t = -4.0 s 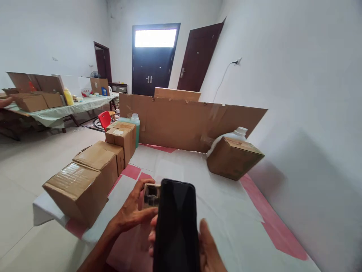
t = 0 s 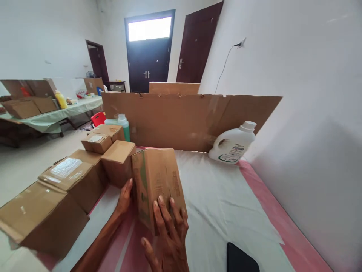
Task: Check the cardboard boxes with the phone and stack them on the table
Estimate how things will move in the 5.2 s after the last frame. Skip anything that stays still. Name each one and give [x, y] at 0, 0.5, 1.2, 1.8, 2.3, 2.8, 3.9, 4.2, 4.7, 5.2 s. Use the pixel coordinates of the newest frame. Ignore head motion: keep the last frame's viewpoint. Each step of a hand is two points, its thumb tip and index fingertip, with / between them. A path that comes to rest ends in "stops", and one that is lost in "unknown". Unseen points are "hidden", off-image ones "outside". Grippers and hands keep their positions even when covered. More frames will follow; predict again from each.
black smartphone: [242, 261] [242, 261] [242, 261] [242, 261] [242, 261] [242, 261] [242, 261] [242, 261] outside outside
cardboard box with green print: [159, 187] [149, 204] [164, 176] [160, 193] [134, 223] [151, 237] [142, 246] [143, 247] [143, 252] [145, 258]
black and clear pen: hidden [164, 267] [164, 267] [164, 267] [164, 267] outside [189, 257] outside stops
left hand: [132, 180]/[141, 179] [111, 187]/[129, 179] [139, 195]/[136, 167] [137, 181]/[140, 162] [123, 211]/[126, 180] [139, 225]/[138, 189] [135, 231]/[134, 192] [137, 230]/[136, 191] [137, 237]/[136, 197] [139, 247]/[137, 203]
right hand: [144, 237]/[157, 204] [171, 219]/[178, 189] [185, 173]/[183, 166] [176, 216]/[178, 212] [175, 249]/[181, 257] [214, 239]/[215, 243] [189, 240]/[194, 250] [206, 264]/outside outside outside

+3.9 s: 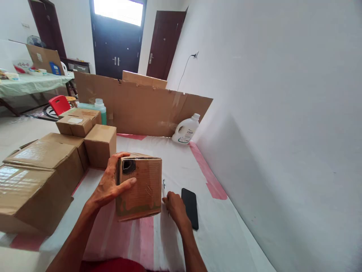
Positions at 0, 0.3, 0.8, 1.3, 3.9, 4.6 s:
black smartphone: [190, 208] [190, 208] [188, 206] [176, 204] [189, 198] [189, 198]
cardboard box with green print: [139, 187] [141, 187] [137, 193] [136, 201] [138, 163] [161, 149]
black and clear pen: [165, 193] [171, 198] stops
left hand: [135, 178]/[129, 157] [135, 177]/[129, 156] [137, 180]/[132, 158] [139, 185]/[134, 161] [120, 146]/[129, 141] [143, 148]/[143, 141]
right hand: [163, 189]/[166, 193] [173, 199]/[176, 205] [185, 205]/[188, 209] [196, 196]/[161, 192] [144, 176]/[143, 168] [176, 153]/[163, 156]

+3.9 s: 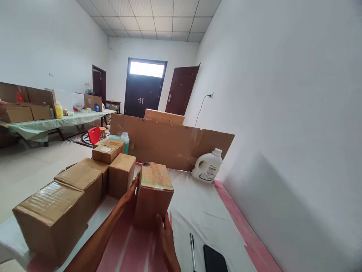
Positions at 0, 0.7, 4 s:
plain brown cardboard box: [122, 175] [122, 175] [137, 204]
cardboard box with green print: [154, 195] [173, 185] [213, 178]
left hand: [139, 175]/[146, 171] [160, 180]/[160, 173] [115, 199]/[122, 198]
right hand: [158, 213]/[158, 203] [195, 192]/[180, 193] [160, 204]/[156, 198]

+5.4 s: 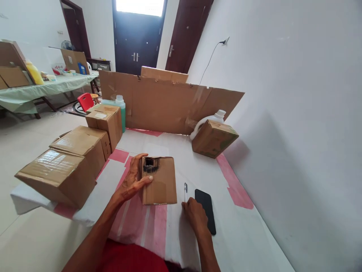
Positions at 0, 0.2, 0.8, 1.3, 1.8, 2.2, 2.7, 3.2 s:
black smartphone: [206, 210] [206, 210] [206, 210] [206, 210] [206, 210] [201, 206] [203, 206] [159, 203]
plain brown cardboard box: [159, 181] [161, 185] [161, 186] [160, 183] [160, 185] [161, 187] [161, 188] [160, 166]
black and clear pen: [186, 194] [201, 189] [195, 178] [220, 167] [179, 201] [179, 201] hidden hidden
left hand: [151, 177]/[148, 155] [155, 181]/[151, 158] [155, 183]/[153, 159] [153, 181]/[149, 158] [154, 180]/[149, 158] [155, 184]/[150, 160] [156, 187]/[152, 162] [153, 186]/[150, 162]
right hand: [183, 202]/[190, 207] [194, 188]/[195, 196] [179, 171]/[178, 174] [200, 166]/[197, 172] [192, 199]/[195, 202] [196, 205]/[201, 210] [216, 199]/[190, 194] [168, 191]/[145, 197]

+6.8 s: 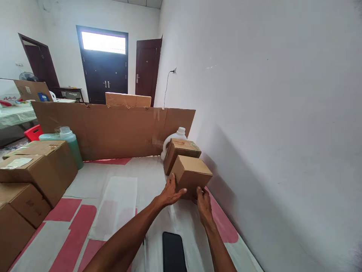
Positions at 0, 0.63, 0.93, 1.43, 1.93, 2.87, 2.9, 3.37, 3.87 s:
plain brown cardboard box: [191, 177] [185, 180] [182, 181] [177, 184] stops
cardboard box with glossy tape: [12, 240] [12, 240] [12, 240] [71, 245] [122, 205] [127, 206] [128, 206] [120, 205] [118, 211]
left hand: [186, 190]/[172, 174] outside/[85, 259] unknown

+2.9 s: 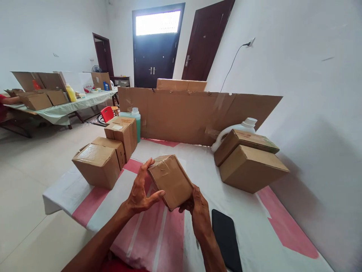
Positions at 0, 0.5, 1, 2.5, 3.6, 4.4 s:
black smartphone: [226, 240] [226, 240] [226, 240] [226, 240] [222, 234] [210, 232]
cardboard box with glossy tape: [171, 181] [164, 178] [164, 183] [165, 201] [162, 200] [165, 204]
black and clear pen: [197, 243] [197, 243] [197, 243] [209, 197] [199, 226] hidden
left hand: [163, 191]/[151, 160] [152, 164]/[151, 154] [160, 160]/[152, 153] [180, 199]/[169, 169] [178, 195]/[166, 168] [176, 200]/[168, 173]
right hand: [196, 185]/[183, 181] [178, 184]/[177, 179] unknown

